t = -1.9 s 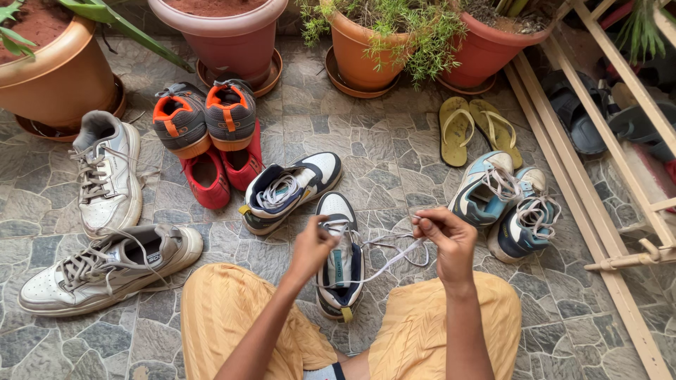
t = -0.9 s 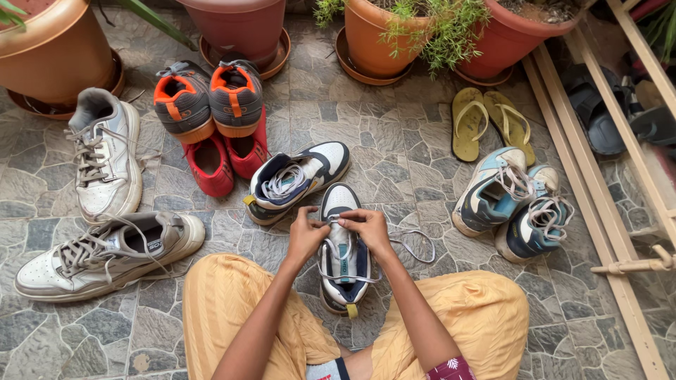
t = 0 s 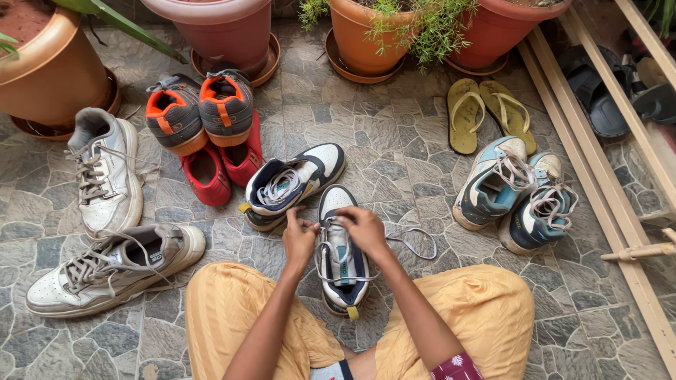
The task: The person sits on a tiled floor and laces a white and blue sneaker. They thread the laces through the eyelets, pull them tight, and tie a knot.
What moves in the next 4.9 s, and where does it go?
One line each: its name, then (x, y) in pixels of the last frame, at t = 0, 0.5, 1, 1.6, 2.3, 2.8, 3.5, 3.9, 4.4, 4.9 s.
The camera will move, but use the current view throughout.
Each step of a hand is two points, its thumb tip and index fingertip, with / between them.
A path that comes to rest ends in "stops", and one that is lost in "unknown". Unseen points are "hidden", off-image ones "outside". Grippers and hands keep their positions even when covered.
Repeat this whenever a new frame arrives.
white and navy sneaker: (340, 253) (335, 252) (336, 258) (336, 257) (340, 255) (342, 254) (352, 240) stops
white shoelace: (357, 232) (344, 228) (304, 239) (328, 236) (328, 236) (333, 234) (313, 221) (346, 219) stops
left hand: (317, 223)/(302, 206) (299, 217)/(286, 194) (114, 242)/(88, 246) (316, 232)/(305, 221) (299, 229)/(293, 217) (311, 237)/(307, 226) (225, 221)/(207, 214) (270, 224)/(263, 208) (334, 221)/(327, 223) (327, 225)/(328, 223)
right hand: (337, 222)/(335, 215) (348, 239)/(363, 225) (344, 249)/(358, 235) (350, 267)/(361, 250) (364, 260)/(370, 246) (342, 236)/(345, 220) (373, 234)/(384, 234) (360, 238)/(374, 225) (349, 226)/(347, 217) (351, 215)/(350, 212)

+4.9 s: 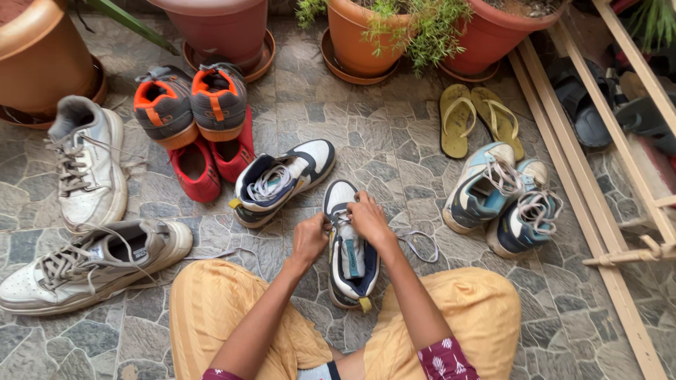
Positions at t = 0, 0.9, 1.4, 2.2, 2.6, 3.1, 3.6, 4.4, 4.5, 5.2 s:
white shoelace: (340, 220) (341, 225) (342, 223) (347, 223) (349, 223) stops
left hand: (325, 226)/(327, 224) (330, 225)/(329, 222) (327, 226)/(331, 229) (340, 227)/(338, 223) (342, 226)/(341, 222) (351, 222)/(342, 233) (345, 227)/(344, 227) (345, 225)/(339, 225) (340, 223)/(335, 223) (342, 224)/(341, 220)
right hand: (349, 216)/(349, 213) (348, 220)/(348, 218) (357, 229)/(360, 221) (357, 226)/(355, 223) (354, 226)/(359, 223) (354, 216)/(357, 214) (356, 233)/(353, 225) (367, 213)/(362, 205) (370, 212)/(364, 205) (360, 225)/(358, 221)

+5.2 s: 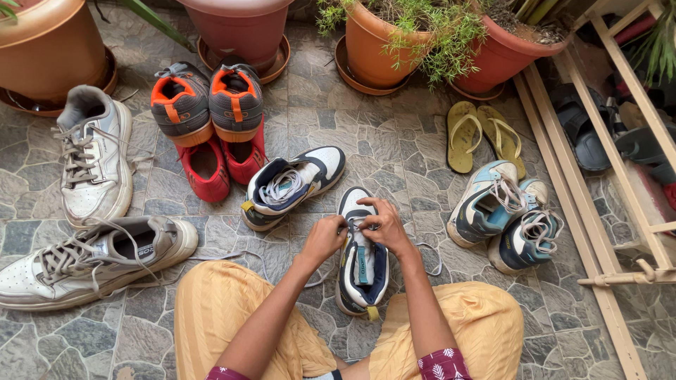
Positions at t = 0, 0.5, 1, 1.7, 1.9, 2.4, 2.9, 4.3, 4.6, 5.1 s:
left hand: (345, 230)/(345, 226) (347, 232)/(345, 226) (346, 233)/(345, 229) (350, 217)/(344, 225) (350, 231)/(345, 235) (342, 234)/(335, 239) (342, 238)/(340, 236) (342, 244)/(343, 240) (334, 246)/(339, 242) (345, 227)/(339, 240)

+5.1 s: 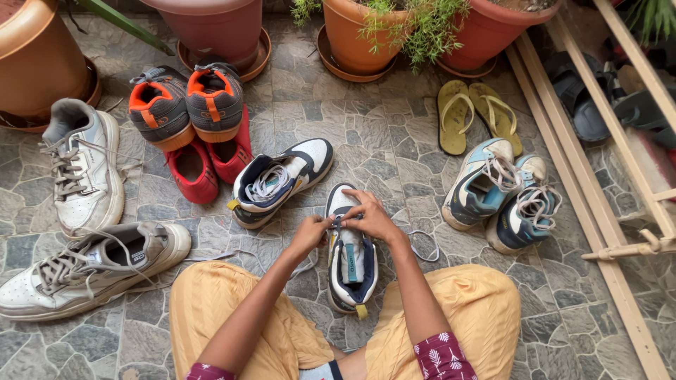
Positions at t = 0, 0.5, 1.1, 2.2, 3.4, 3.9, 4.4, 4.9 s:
white and navy sneaker: (351, 251) (350, 251) (350, 249) (379, 264) (339, 247) stops
white shoelace: (340, 224) (339, 223) (348, 221) (411, 251) (466, 237) (463, 258) (455, 277) (348, 225)
left hand: (334, 218)/(329, 232) (334, 226)/(329, 225) (335, 225)/(330, 225) (164, 192)/(163, 196) (322, 252)/(328, 235) (334, 261)/(339, 243) (331, 256)/(336, 236) (333, 251)/(329, 233)
right hand: (343, 228)/(342, 221) (346, 229)/(345, 222) (368, 220)/(370, 222) (492, 226)/(484, 215) (652, 281)/(656, 251) outside/(651, 304) (629, 318)/(617, 309) (336, 376)/(329, 370)

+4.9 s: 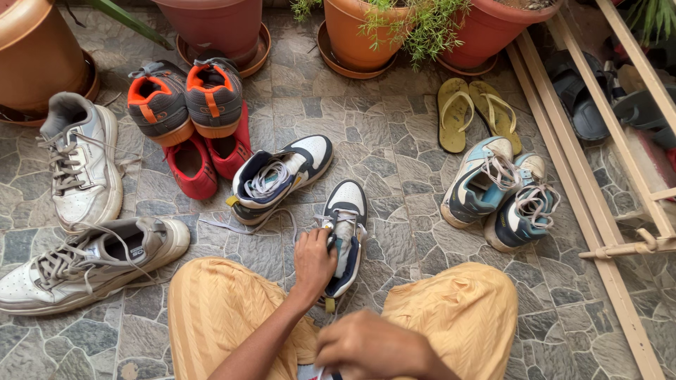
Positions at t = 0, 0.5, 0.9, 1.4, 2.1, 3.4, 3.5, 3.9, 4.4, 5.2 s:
white shoelace: (346, 222) (354, 224) (349, 223) (367, 249) (369, 278) (352, 205) (351, 205) (349, 210) (334, 216) (328, 214)
right hand: (331, 371)/(324, 365) (372, 224)/(369, 225) (354, 231)/(361, 224) (458, 232)/(446, 230) (444, 229)/(441, 222) (369, 207)/(369, 199) (366, 208)/(365, 199) (362, 211)/(360, 204) (347, 218)/(341, 219) (343, 216)/(334, 216)

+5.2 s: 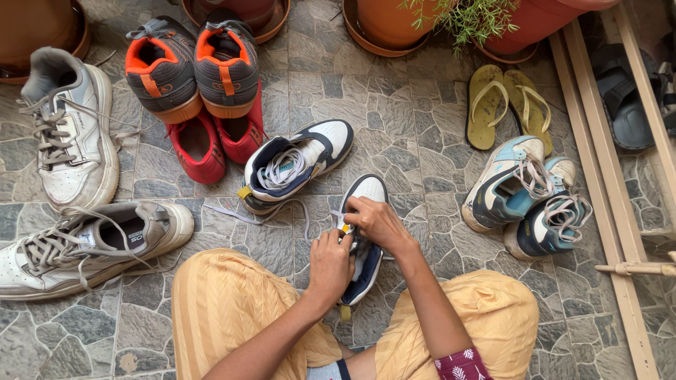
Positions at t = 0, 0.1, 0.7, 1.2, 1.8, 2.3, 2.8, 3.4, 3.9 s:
white and navy sneaker: (360, 243) (360, 243) (360, 247) (359, 252) (357, 251) (355, 227) (348, 248) stops
white shoelace: (343, 216) (343, 216) (354, 221) (354, 226) (363, 239) (352, 230) (353, 220) (351, 220) (345, 220)
left hand: (350, 257)/(349, 239) (350, 257)/(348, 239) (351, 249)/(346, 222) (351, 249)/(348, 232) (347, 244)/(342, 226) (340, 242)/(334, 215) (341, 244)/(342, 231) (343, 242)/(348, 230) (341, 243)/(326, 219)
right hand: (359, 219)/(350, 219) (358, 222)/(349, 222) (370, 227)/(363, 219) (354, 242)/(354, 234) (383, 265)/(387, 272) (345, 328)/(355, 325) (379, 229)/(381, 234) (375, 215)/(371, 204) (346, 242)/(350, 240)

